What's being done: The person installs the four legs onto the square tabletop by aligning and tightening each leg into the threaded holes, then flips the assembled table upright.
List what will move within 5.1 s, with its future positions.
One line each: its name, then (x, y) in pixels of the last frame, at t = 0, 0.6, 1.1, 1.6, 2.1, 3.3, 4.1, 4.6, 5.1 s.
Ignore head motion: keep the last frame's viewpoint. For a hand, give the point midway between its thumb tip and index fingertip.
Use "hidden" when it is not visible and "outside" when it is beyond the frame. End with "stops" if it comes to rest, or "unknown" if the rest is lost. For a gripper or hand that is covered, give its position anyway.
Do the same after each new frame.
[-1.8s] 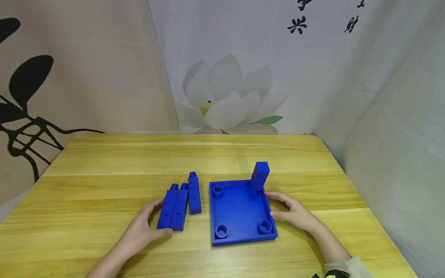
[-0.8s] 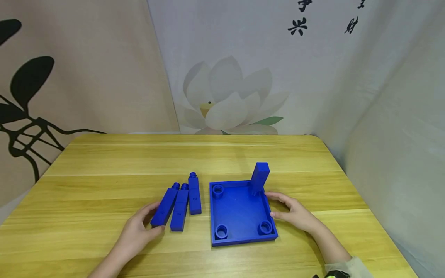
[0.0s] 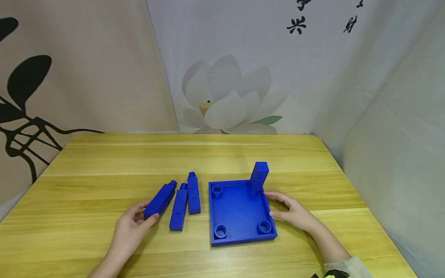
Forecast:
blue square table leg: (160, 201) (154, 198) (148, 190) (156, 184) (173, 176) (210, 172) (216, 175) (219, 177) (220, 178)
left hand: (152, 207) (142, 203) (134, 194) (144, 183) (161, 171) (204, 161) (215, 163) (218, 167) (221, 168)

